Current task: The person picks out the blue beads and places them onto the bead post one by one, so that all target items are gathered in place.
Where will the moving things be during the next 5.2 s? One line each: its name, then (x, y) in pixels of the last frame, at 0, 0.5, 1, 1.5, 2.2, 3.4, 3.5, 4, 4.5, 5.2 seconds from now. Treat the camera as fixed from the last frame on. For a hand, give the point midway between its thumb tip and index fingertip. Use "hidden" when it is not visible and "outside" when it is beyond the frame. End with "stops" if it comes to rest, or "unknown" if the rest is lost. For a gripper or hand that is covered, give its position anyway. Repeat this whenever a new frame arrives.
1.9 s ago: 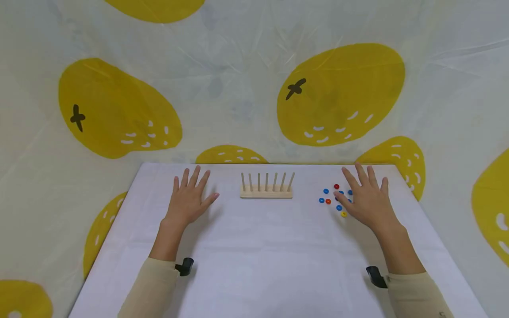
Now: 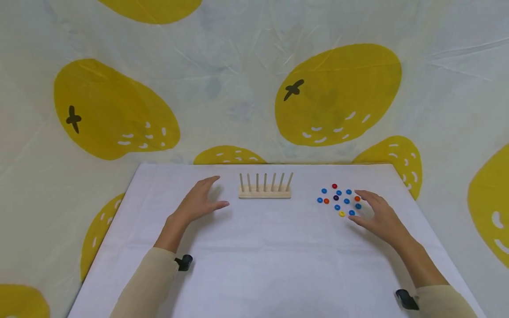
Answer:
blue ring bead: (352, 213) (352, 213) (352, 213) (352, 213) (352, 213) (352, 213) (352, 213) (349, 204) (333, 192) (306, 179)
left hand: (228, 191) (236, 190) (240, 191) (246, 190) stops
right hand: (358, 207) (358, 212) (357, 215) (358, 215) (358, 215) (357, 216) (357, 216) (355, 207) (339, 195) (312, 182)

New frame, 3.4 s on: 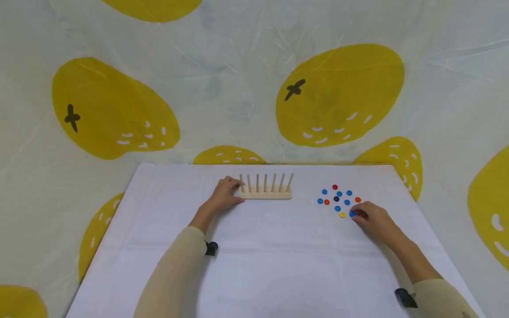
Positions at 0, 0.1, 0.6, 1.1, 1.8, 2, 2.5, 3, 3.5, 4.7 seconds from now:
blue ring bead: (352, 214) (352, 214) (350, 205) (334, 193) (307, 180) (297, 175) (275, 171) (259, 170) (247, 171) (242, 176)
right hand: (358, 217) (357, 217) (356, 208) (340, 196) (312, 183) (302, 179) (279, 174) (263, 172) (251, 172) (246, 177)

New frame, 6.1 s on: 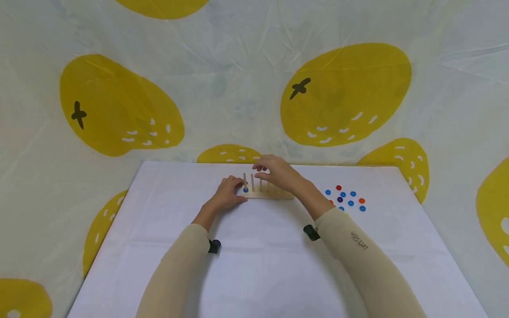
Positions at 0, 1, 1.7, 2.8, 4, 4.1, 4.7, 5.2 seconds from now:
blue ring bead: (363, 208) (363, 208) (363, 208) (363, 208) (361, 203) (356, 198) (335, 184) (311, 174)
right hand: (260, 173) (322, 183) (360, 199) (368, 210) (366, 205) (362, 201) (341, 188) (315, 176)

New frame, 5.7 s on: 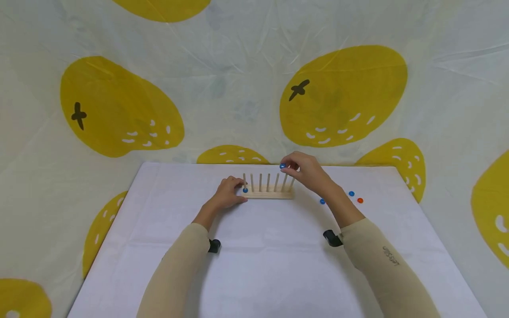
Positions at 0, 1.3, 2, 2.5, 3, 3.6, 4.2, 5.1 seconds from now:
blue ring bead: (283, 166) (245, 172) (245, 175) (244, 176) (245, 188) stops
right hand: (287, 169) (249, 175) (249, 177) (250, 176) (251, 176) (263, 172) (301, 174) (340, 200)

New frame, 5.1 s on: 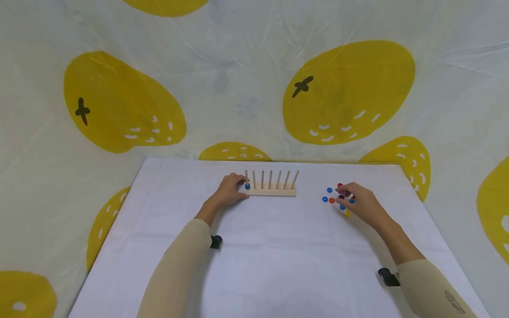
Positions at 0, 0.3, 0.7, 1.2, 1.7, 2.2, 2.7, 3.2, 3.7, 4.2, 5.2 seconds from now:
blue ring bead: (343, 208) (343, 208) (343, 208) (343, 208) (342, 208) (340, 203) (330, 188) (306, 175) (283, 168) (262, 167) (246, 170)
right hand: (343, 198) (346, 206) (346, 210) (346, 210) (346, 211) (345, 206) (335, 192) (310, 178) (286, 171) (267, 169) (251, 173)

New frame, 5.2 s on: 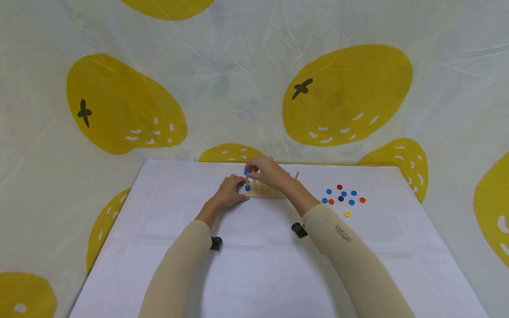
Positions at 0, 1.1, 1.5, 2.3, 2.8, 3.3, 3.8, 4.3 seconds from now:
blue ring bead: (247, 171) (247, 173) (248, 185) stops
right hand: (251, 174) (252, 175) (253, 173) (285, 173) (311, 181) (327, 196) (329, 201) (329, 203)

